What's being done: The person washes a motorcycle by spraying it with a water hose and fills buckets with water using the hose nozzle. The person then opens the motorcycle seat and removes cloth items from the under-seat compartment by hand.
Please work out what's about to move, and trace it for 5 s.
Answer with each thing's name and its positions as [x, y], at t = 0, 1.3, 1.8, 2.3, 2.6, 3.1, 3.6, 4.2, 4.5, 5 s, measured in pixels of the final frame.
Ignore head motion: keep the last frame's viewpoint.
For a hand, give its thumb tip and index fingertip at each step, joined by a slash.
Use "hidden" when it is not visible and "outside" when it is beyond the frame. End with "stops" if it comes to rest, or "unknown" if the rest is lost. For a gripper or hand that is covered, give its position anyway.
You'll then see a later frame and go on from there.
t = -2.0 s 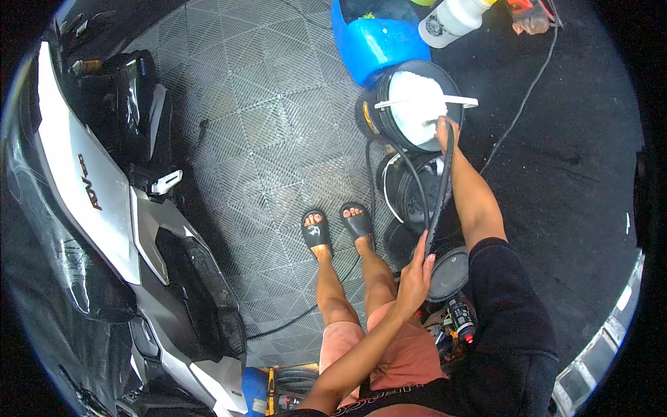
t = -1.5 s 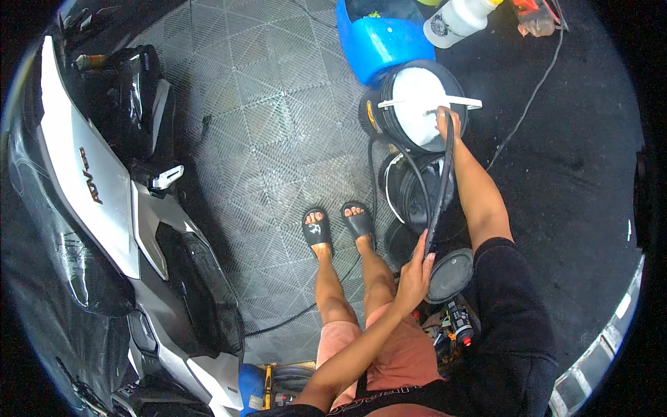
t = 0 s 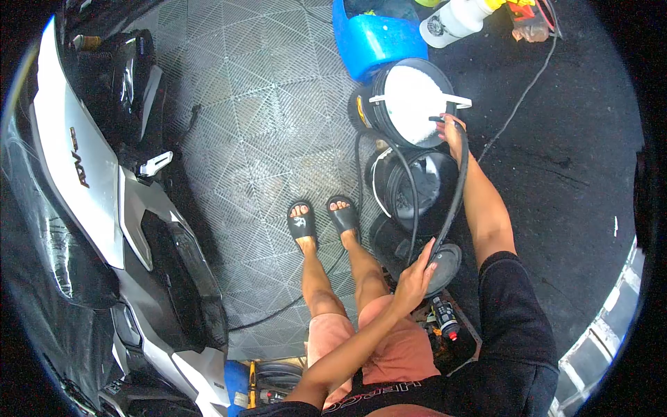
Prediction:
black water hose with brass nozzle: [450, 122] [418, 199] [450, 198] [440, 203] [450, 203] [435, 203] [441, 205] [445, 204] stops
left hand: [434, 264]/[430, 238] [415, 295]/[410, 271] [420, 306]/[420, 282] [425, 309]/[426, 286] [426, 306]/[426, 283] [427, 311]/[427, 287] [433, 312]/[435, 290] [437, 311]/[439, 288] stops
right hand: [445, 115]/[439, 114] [408, 183]/[404, 188] [444, 192]/[441, 193] [434, 195]/[432, 195] [442, 196]/[440, 196] [428, 194]/[421, 196] [435, 196]/[428, 197] [440, 196]/[432, 197] stops

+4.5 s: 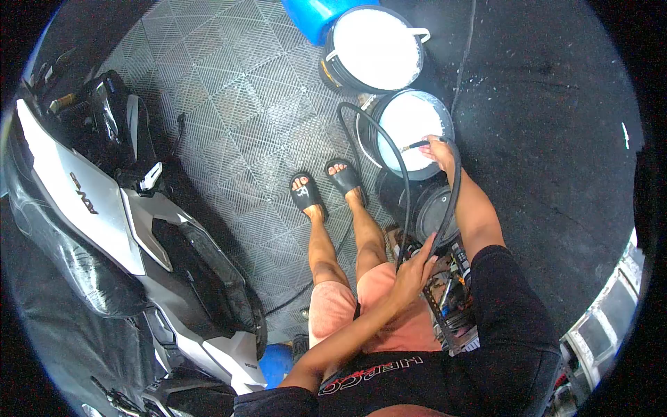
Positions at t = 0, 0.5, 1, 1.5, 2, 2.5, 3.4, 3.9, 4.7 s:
black water hose with brass nozzle: [427, 143] [429, 145] [433, 145] [435, 144] [443, 142] [439, 125] [194, 384] [206, 385] [212, 355]
left hand: [434, 258]/[430, 232] [436, 259]/[433, 234] [439, 262]/[437, 235] [440, 263]/[438, 235] [442, 257]/[438, 231] [444, 259]/[440, 232] [414, 337]/[409, 322] [324, 364]/[322, 358] [371, 372]/[371, 366]
right hand: [427, 135]/[421, 140] [429, 138]/[422, 141] [432, 137]/[425, 140] [434, 136]/[427, 140] [441, 132]/[437, 136] [437, 114]/[433, 116] outside [210, 389]/[203, 381] [218, 359]/[212, 352]

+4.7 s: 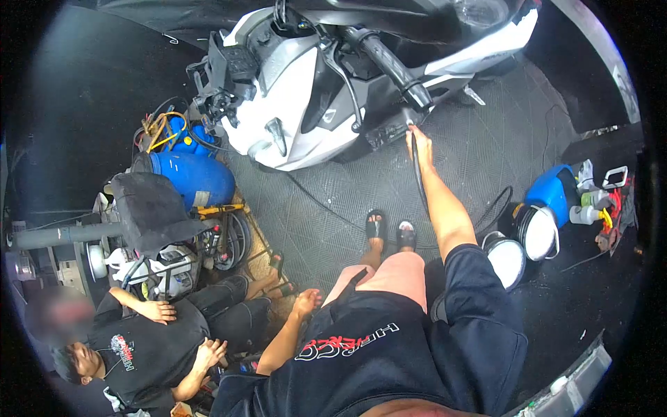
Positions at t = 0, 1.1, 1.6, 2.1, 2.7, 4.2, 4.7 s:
black water hose with brass nozzle: [411, 125] [399, 172] [342, 220] [281, 199] [137, 291] [134, 125] [157, 83]
left hand: [315, 292]/[320, 290] [325, 276]/[331, 274] [316, 280]/[322, 279] [267, 279]/[272, 279] [268, 262]/[274, 261] [288, 260]/[294, 261] [287, 256]/[293, 257]
right hand: [409, 130]/[411, 125] [408, 183]/[403, 175] [360, 233]/[354, 226] [300, 223]/[301, 205] [137, 317]/[136, 304] [115, 120]/[127, 97] [134, 74]/[151, 50]

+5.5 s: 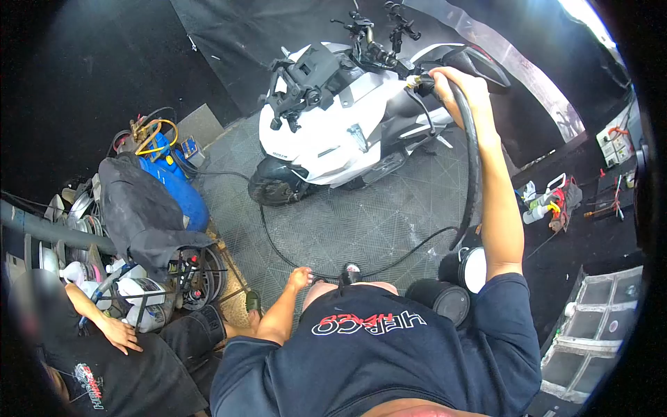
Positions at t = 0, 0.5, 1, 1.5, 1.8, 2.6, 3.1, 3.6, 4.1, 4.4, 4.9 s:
black water hose with brass nozzle: [425, 81] [477, 129] [542, 186] [589, 206] [530, 155] [435, 102] [420, 109] [383, 98] [327, 147] [269, 187] [244, 187]
left hand: [307, 267]/[312, 270] [301, 277]/[306, 278] [305, 275]/[309, 277] [306, 274]/[310, 277] [311, 270]/[316, 273] [302, 280]/[308, 281] [302, 279]/[307, 279] [299, 279]/[304, 281] [290, 282]/[295, 281] [273, 277]/[279, 278] [239, 294]/[243, 296]
right hand: [437, 76]/[435, 73] [501, 151]/[499, 139] [572, 246]/[569, 221] [608, 270]/[605, 243] [564, 195]/[553, 175] [464, 109]/[456, 97] [447, 123]/[439, 109] [401, 129]/[403, 99] [352, 174]/[343, 158] [287, 211]/[278, 197] [252, 213]/[247, 201]

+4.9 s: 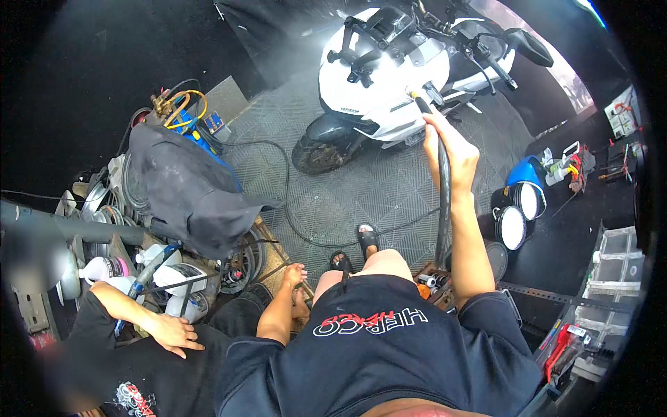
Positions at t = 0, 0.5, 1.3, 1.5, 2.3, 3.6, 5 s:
black water hose with brass nozzle: [423, 105] [399, 101] [434, 107] [442, 113] [359, 140] [414, 150] [462, 165]
left hand: [301, 263]/[306, 265] [306, 259]/[311, 259] [304, 267]/[309, 269] [303, 272]/[309, 274] [312, 270]/[317, 271] [310, 273]/[315, 276] [343, 252]/[347, 254]
right hand: [429, 132]/[427, 119] [406, 122]/[408, 107] [432, 120]/[435, 109] [444, 119]/[446, 108] [358, 153]/[359, 144] [420, 162]/[421, 153] [466, 188]/[468, 178]

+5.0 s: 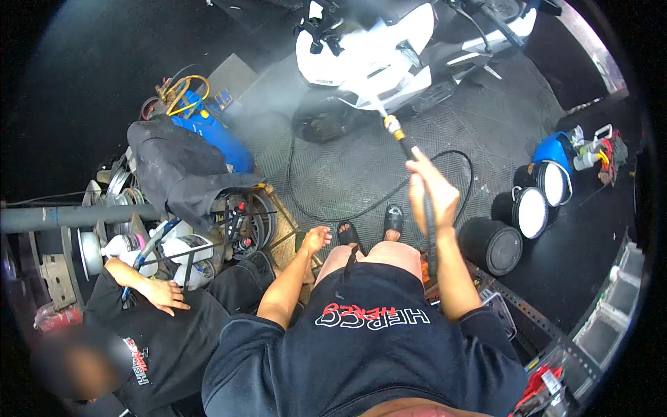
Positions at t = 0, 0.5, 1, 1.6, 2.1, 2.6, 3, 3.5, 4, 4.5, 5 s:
black water hose with brass nozzle: [407, 147] [319, 144] [386, 140] [392, 135] [361, 146] [321, 143] [313, 147] [332, 151] [330, 150] [332, 132] [330, 138]
left hand: [325, 228]/[330, 229] [334, 244]/[335, 236] [367, 251]/[370, 243] [362, 234]/[361, 229] [328, 233]/[327, 234] [320, 242]/[320, 241] [326, 246]/[325, 246] [328, 240]/[325, 241] [329, 243]/[327, 243] [317, 213]/[321, 216] [308, 208]/[313, 212]
right hand: [413, 176]/[414, 163] [324, 164]/[320, 153] [379, 153]/[383, 143] [389, 144]/[393, 137] [345, 161]/[351, 152] [305, 159]/[305, 149] [300, 162]/[299, 153] [326, 160]/[329, 154] [322, 161]/[324, 155] [314, 148]/[320, 141] [310, 150]/[320, 145]

